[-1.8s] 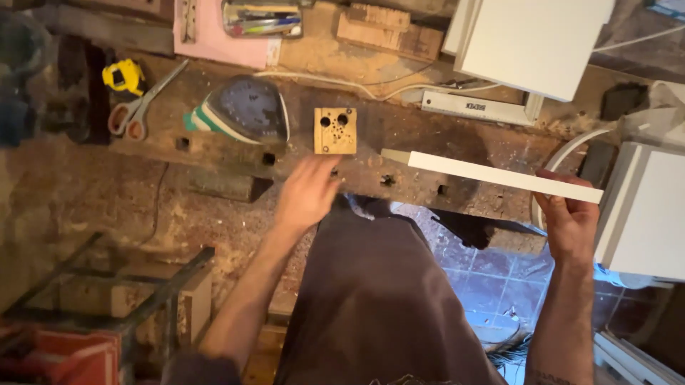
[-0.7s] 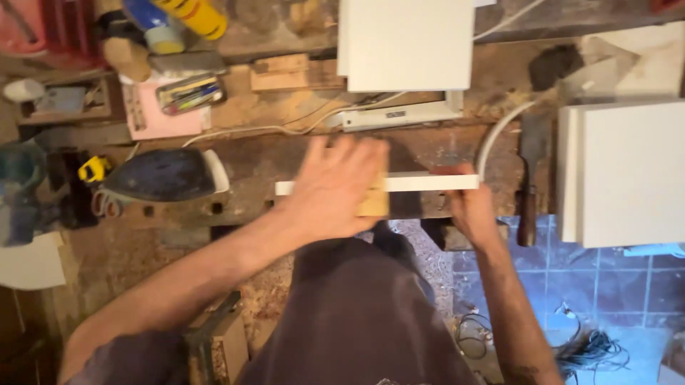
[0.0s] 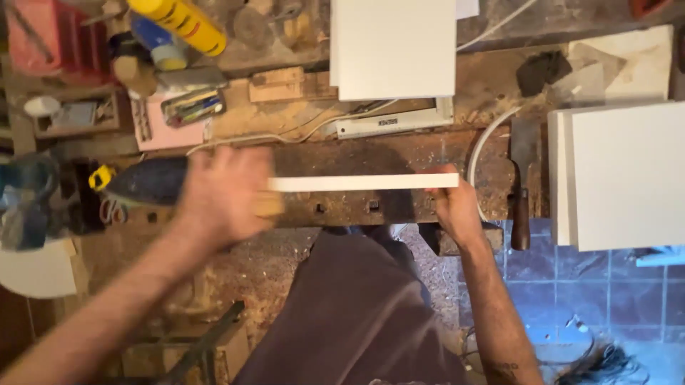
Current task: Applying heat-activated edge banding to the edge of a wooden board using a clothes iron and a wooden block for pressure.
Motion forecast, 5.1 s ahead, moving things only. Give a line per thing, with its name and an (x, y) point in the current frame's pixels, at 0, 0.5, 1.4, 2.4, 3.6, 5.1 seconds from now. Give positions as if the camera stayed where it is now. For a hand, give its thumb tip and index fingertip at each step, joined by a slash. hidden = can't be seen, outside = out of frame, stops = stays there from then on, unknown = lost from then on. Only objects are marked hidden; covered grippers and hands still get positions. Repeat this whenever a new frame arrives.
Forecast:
wooden block with drilled holes: (263, 195) (269, 184) (334, 195) (462, 200) (270, 179) (271, 201)
left hand: (271, 222)/(268, 162) (275, 221)/(276, 150) (325, 227)/(339, 155) (443, 224)/(485, 158) (263, 208)/(272, 139) (268, 226)/(257, 176)

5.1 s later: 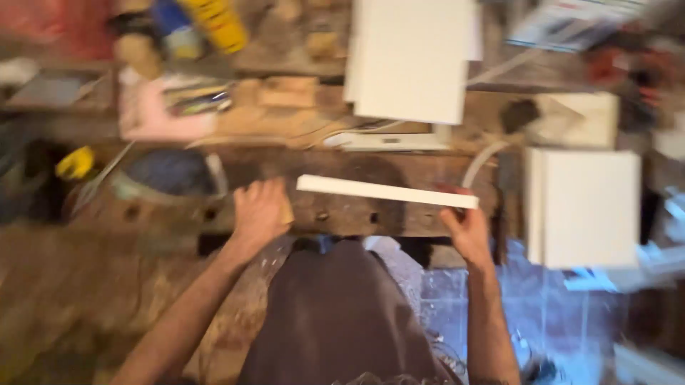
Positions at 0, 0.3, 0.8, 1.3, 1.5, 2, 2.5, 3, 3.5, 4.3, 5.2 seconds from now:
wooden block with drilled holes: (281, 207) (283, 196) (265, 197) stops
white laminated board: (387, 192) (388, 195) (377, 199) (374, 195) (376, 195) (386, 222) (550, 226) (598, 226) (601, 221) (587, 212) (587, 212)
white laminated board: (413, 58) (413, 58) (413, 58) (413, 58) (413, 58) (413, 58) (413, 58) (413, 58) (413, 58) (408, 62) (431, 101)
left hand: (285, 232)/(280, 180) (290, 219)/(280, 171) (327, 198)/(321, 184) (329, 196)/(316, 188) (326, 197)/(315, 186) (342, 222)/(351, 202) (549, 171)/(541, 169) (609, 179)/(601, 161) (618, 169)/(602, 161) (383, 114)/(364, 97) (381, 162)/(370, 148)
right hand: (444, 208)/(450, 190) (470, 195)/(459, 193) (475, 196)/(455, 194) (472, 193)/(455, 188) (477, 198)/(457, 188) (461, 230)/(455, 227) (609, 300)/(626, 286) (645, 275)/(644, 276) (633, 262)/(636, 267) (467, 127)/(466, 130) (475, 143)/(478, 130)

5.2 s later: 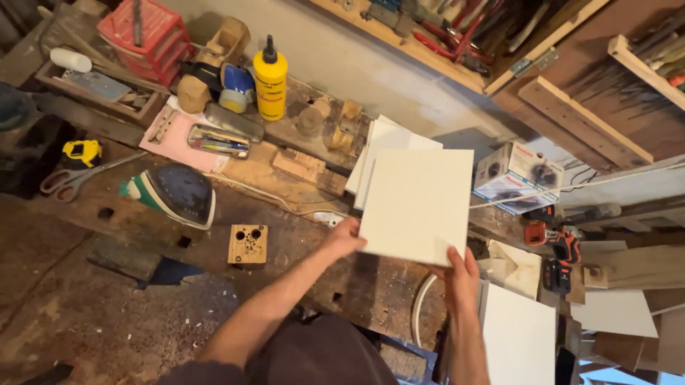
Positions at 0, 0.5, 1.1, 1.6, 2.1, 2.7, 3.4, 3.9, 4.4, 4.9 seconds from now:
white laminated board: (417, 205) (355, 266) (338, 262) (353, 265) (365, 268) (370, 264) (339, 249) (350, 252) (342, 254) (338, 251)
white edge banding strip: hidden hidden hidden (432, 286) (428, 282) (449, 293) (348, 237) (348, 258) (346, 254) (342, 253)
left hand: (366, 239)/(359, 225) (309, 219)/(312, 209) (293, 246)/(291, 231) (294, 238)/(299, 222) (302, 236)/(303, 228) (309, 234)/(311, 222) (310, 205)/(314, 204) (298, 233)/(294, 225) (297, 230)/(288, 222) (288, 223)/(289, 223)
right hand: (450, 244)/(452, 237) (405, 305)/(406, 300) (389, 287)/(392, 274) (427, 307)/(433, 303) (422, 302)/(423, 302) (447, 306)/(448, 308) (405, 264)/(406, 258) (406, 277)/(412, 266) (397, 271)/(399, 260) (339, 256)/(338, 250)

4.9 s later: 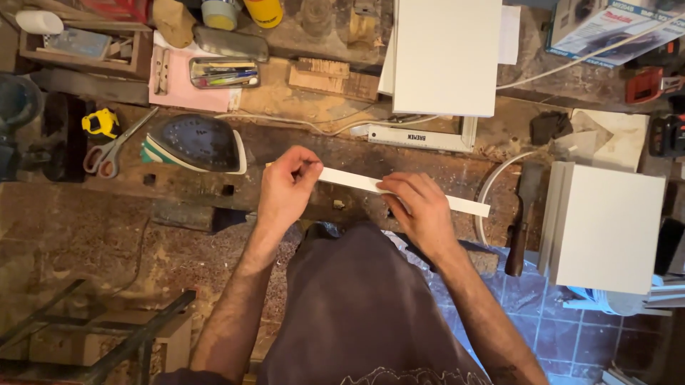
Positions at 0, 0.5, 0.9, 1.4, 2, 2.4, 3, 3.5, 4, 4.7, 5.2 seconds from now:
white laminated board: (380, 187) (378, 190) (378, 191) (377, 189) (371, 190) (376, 192) (384, 195) (415, 198) (447, 207) (477, 214) hidden
white edge banding strip: (385, 188) (384, 189) (386, 188) (388, 189) (384, 191) (387, 192) (389, 195) (416, 197) (452, 207) (478, 214) hidden
teal and white clothes iron: (195, 144) (195, 144) (195, 144) (195, 144) (195, 148) (217, 144) (280, 169) (315, 172) (357, 180) (408, 191) (440, 197)
left hand: (317, 167)/(318, 167) (319, 169)/(319, 168) (317, 167)/(320, 169) (284, 182)/(291, 177) (178, 176)/(156, 137) (201, 160)/(194, 136) (306, 186)/(295, 160) (347, 192)/(333, 168) (391, 204)/(383, 181) (447, 218)/(443, 193) (484, 227)/(485, 204)
right hand: (382, 194)/(379, 187) (382, 194)/(379, 188) (383, 195)/(379, 188) (381, 193)/(376, 188) (377, 193)/(372, 189) (375, 194)/(374, 189) (389, 198)/(387, 197) (426, 207)/(428, 205) (483, 219)/(485, 219) (471, 219)/(483, 203) (473, 214)/(476, 212)

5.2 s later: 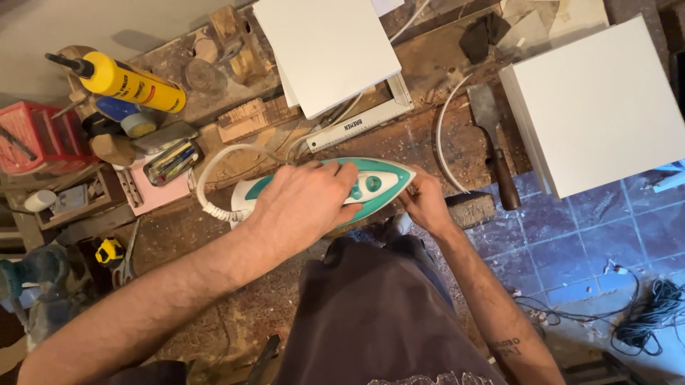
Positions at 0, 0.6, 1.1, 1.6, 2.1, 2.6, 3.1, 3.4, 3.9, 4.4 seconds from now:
left hand: (353, 209)/(341, 187) (356, 207)/(346, 185) (357, 207)/(345, 184) (357, 207)/(346, 183) stops

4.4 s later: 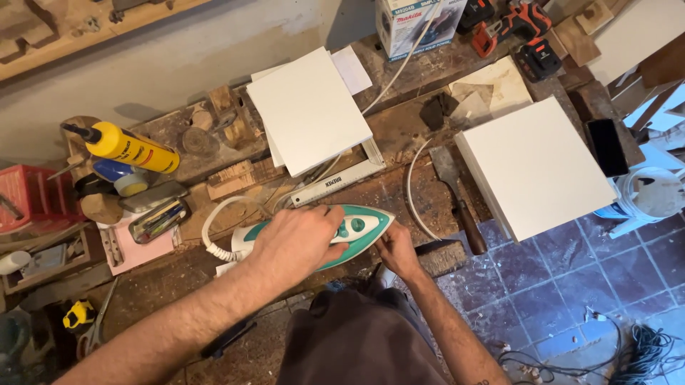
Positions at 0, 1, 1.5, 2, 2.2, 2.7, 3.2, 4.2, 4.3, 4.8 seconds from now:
white laminated board: hidden (269, 260) (301, 245) (301, 241) (299, 241) (276, 254) (390, 220) (334, 239) stops
white edge banding strip: hidden (265, 261) (300, 234) (299, 228) (297, 230) (273, 253) (392, 219) (338, 238) stops
teal and white clothes iron: (311, 236) (282, 235) (283, 232) (283, 229) (281, 227) (280, 235) (253, 251) (205, 276) stops
left hand: (341, 248)/(331, 226) (333, 230)/(338, 232) unknown
right hand: (368, 234)/(367, 230) (335, 259)/(332, 253) (368, 254)/(364, 251) (373, 259)/(369, 256) (375, 258)/(372, 256) (373, 244)/(370, 240) (380, 231)/(378, 228) (358, 237)/(361, 226) stops

